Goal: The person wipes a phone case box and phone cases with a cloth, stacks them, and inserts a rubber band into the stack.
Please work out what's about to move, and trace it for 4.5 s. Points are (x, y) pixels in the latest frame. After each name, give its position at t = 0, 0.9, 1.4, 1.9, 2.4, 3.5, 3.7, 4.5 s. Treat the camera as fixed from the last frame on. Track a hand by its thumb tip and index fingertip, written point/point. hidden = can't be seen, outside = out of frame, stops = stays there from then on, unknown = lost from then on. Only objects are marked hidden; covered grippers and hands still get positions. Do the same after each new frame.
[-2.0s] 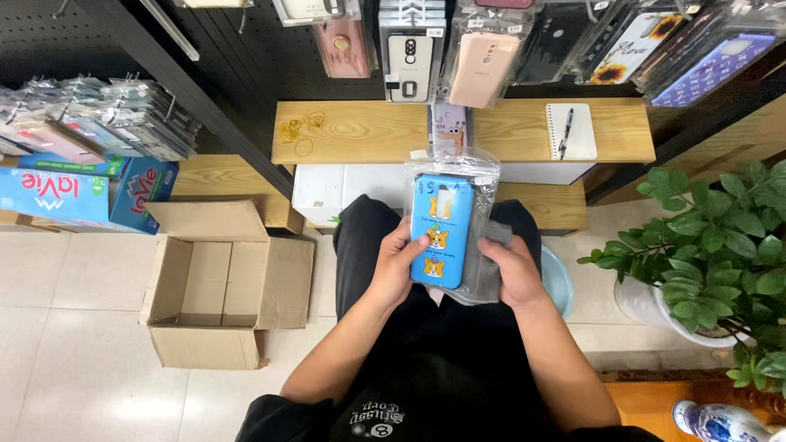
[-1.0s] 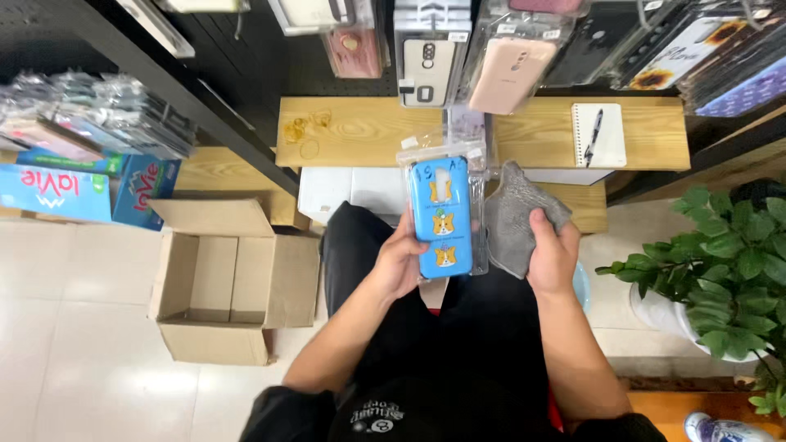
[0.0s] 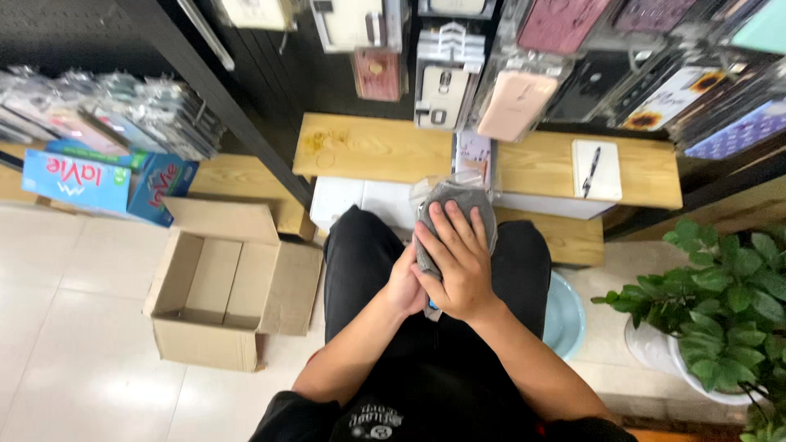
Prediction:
blue corgi phone case in clear bag: (435, 264) (430, 263) (411, 264) (431, 251) (421, 268) (439, 282) (438, 285) (434, 319)
gray cloth: (457, 221) (437, 302) (480, 309) (490, 261) (431, 280) (477, 258) (430, 279) (433, 280)
left hand: (410, 243)/(449, 241) (401, 252)/(450, 246) (375, 243)/(419, 225) (429, 270)/(431, 235) (410, 279)/(420, 246) (427, 288)/(427, 239) (427, 290)/(430, 249) (430, 307)/(442, 298)
right hand: (410, 265)/(416, 224) (421, 331)/(398, 316) (499, 300)/(500, 294) (509, 266)/(511, 251) (421, 294)/(420, 272) (480, 273)/(489, 247) (413, 296)/(395, 275) (441, 289)/(412, 274)

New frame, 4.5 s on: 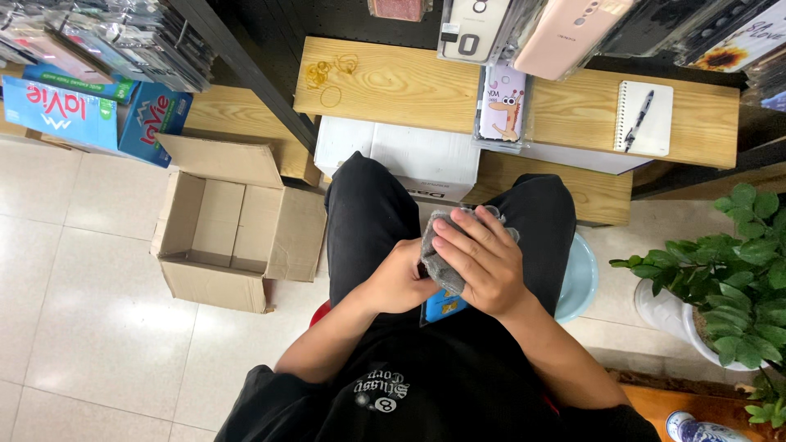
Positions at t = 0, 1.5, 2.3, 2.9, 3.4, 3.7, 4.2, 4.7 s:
blue corgi phone case in clear bag: (447, 285) (434, 281) (416, 269) (419, 270) (422, 282) (421, 280) (428, 297) (430, 273)
gray cloth: (452, 248) (446, 243) (506, 217) (508, 246) (459, 237) (487, 216) (438, 239) (474, 228)
left hand: (444, 272)/(458, 264) (453, 252)/(458, 213) (416, 233)/(426, 208) (411, 227)/(424, 195) (437, 268)/(444, 212) (429, 261)/(433, 200) (441, 266)/(454, 232) (420, 236)/(438, 192)
right hand: (461, 260)/(429, 240) (461, 248)/(437, 239) (532, 199)/(537, 220) (549, 228)/(516, 219) (470, 220)/(467, 235) (500, 204)/(509, 219) (450, 230)/(443, 246) (470, 231)/(475, 249)

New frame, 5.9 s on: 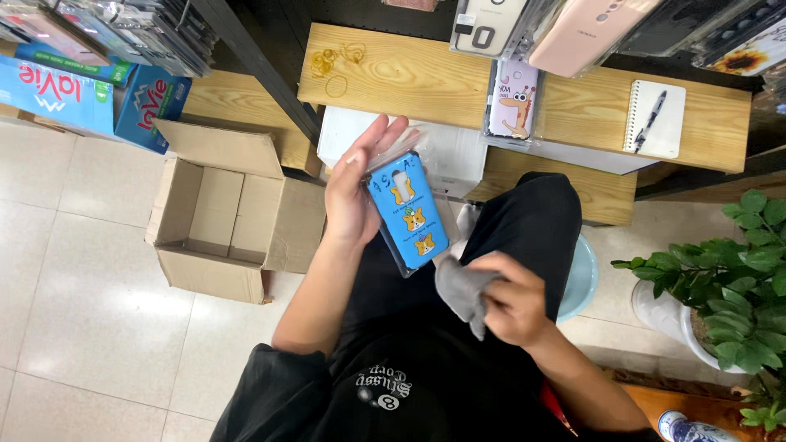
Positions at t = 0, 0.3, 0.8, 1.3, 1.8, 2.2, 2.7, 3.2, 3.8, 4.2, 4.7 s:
blue corgi phone case in clear bag: (408, 212) (437, 250) (426, 239) (406, 217) (416, 215) (445, 209) (433, 220) (435, 221) (454, 242) (447, 264) (451, 253)
gray cloth: (463, 290) (488, 221) (479, 250) (467, 272) (472, 260) (489, 255) (485, 272) (485, 246) (439, 233) (453, 196) (544, 172)
left hand: (362, 151)/(383, 118) (408, 200)/(442, 165) (379, 169)/(408, 135) (345, 152)/(367, 114) (351, 156)/(372, 134) (398, 189)/(362, 161) (388, 213)/(445, 177) (403, 216)/(429, 168) (417, 237)/(453, 190) (427, 267)/(459, 206) (415, 252)/(446, 192)
right hand: (474, 287)/(477, 302) (497, 210)/(500, 221) (492, 243)/(483, 252) (474, 270)/(467, 275) (465, 249)/(468, 231) (471, 251)/(489, 257) (478, 277)/(496, 274) (491, 244)/(498, 248) (414, 283)/(412, 245) (432, 238)/(430, 202) (572, 183)/(559, 159)

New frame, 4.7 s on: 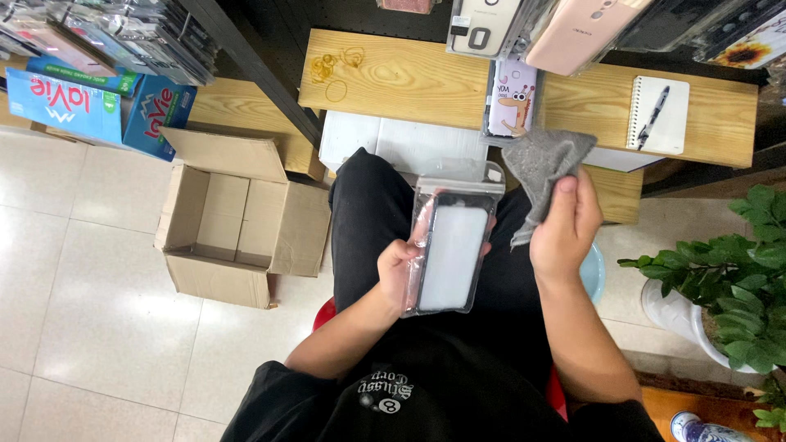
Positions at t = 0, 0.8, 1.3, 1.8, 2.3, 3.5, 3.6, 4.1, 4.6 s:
blue corgi phone case in clear bag: (451, 252) (455, 262) (455, 254) (455, 239) (457, 231) (445, 213) (440, 208) (424, 207) (445, 232)
gray cloth: (543, 169) (447, 194) (531, 174) (440, 216) (475, 207) (438, 236) (435, 243) (425, 288) (532, 218)
left hand: (415, 251)/(445, 191) (435, 240)/(461, 210) (447, 263)/(461, 206) (445, 259)/(459, 222) (447, 258)/(454, 202) (425, 174)/(433, 185) (427, 167)/(422, 177) (402, 161)/(407, 167) (429, 201)/(441, 194)
right hand: (571, 180)/(557, 156) (441, 221)/(443, 181) (545, 183)/(547, 162) (434, 255)/(419, 230) (502, 193)/(496, 178) (426, 264)/(414, 256) (423, 270)/(410, 262) (426, 309)/(413, 309) (547, 232)/(553, 219)

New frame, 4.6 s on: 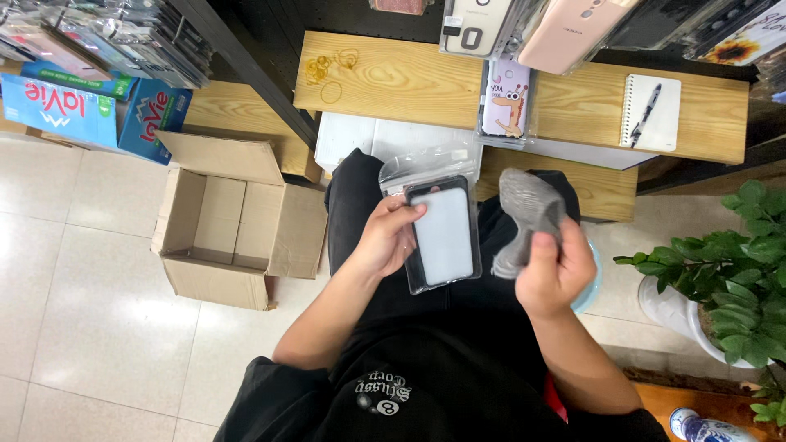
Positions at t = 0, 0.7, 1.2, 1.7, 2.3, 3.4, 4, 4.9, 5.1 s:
blue corgi phone case in clear bag: (441, 233) (410, 207) (382, 192) (381, 209) (411, 224) (425, 216) (474, 178) (512, 82) (512, 82)
gray cloth: (527, 219) (451, 247) (581, 185) (488, 111) (582, 114) (585, 98) (590, 105) stops
left hand: (425, 203)/(437, 196) (379, 175)/(394, 159) (339, 168)/(354, 147) (345, 193)/(357, 168) (381, 206)/(393, 186) (399, 190)/(405, 180) (466, 128)/(493, 132) (514, 219)/(518, 153) (483, 185)/(444, 130)
right hand: (542, 233)/(548, 219) (457, 267)/(450, 255) (610, 167)/(608, 162) (490, 95)/(498, 89) (603, 93)/(606, 86) (564, 101)/(579, 83) (490, 193)/(485, 196) (500, 221)/(498, 141) (488, 177)/(490, 144)

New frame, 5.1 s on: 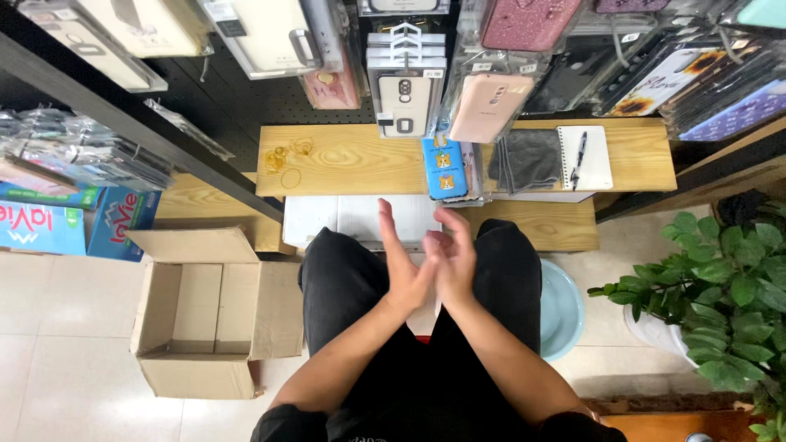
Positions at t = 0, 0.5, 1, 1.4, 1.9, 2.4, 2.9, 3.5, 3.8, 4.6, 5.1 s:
blue corgi phone case in clear bag: (443, 165) (435, 168) (419, 187) (378, 253) (334, 301) (328, 284) (361, 284) (366, 290) (369, 293) (371, 291) (350, 308)
stack of packaged phone cases with giraffe case: (468, 171) (456, 171) (440, 188) (406, 238) (335, 270) (343, 255) (386, 271) (393, 278) (396, 279) (399, 273) (354, 279)
left hand: (434, 257)/(391, 209) (431, 179)/(412, 163) (435, 209)/(401, 177) (408, 282)/(348, 229) (354, 315)/(291, 262) (349, 281)/(320, 254) (351, 250)/(377, 262) (359, 259)/(380, 272) (367, 263)/(380, 272) (384, 277)/(375, 254) (364, 328)/(314, 273)
right hand: (440, 246)/(439, 211) (448, 185)/(477, 167) (430, 205)/(448, 184) (398, 277)/(402, 237) (343, 308)/(337, 285) (343, 299)/(372, 238) (408, 311)/(411, 262) (394, 318)/(397, 283) (393, 323)/(397, 289) (397, 306)/(425, 253) (356, 303)/(358, 254)

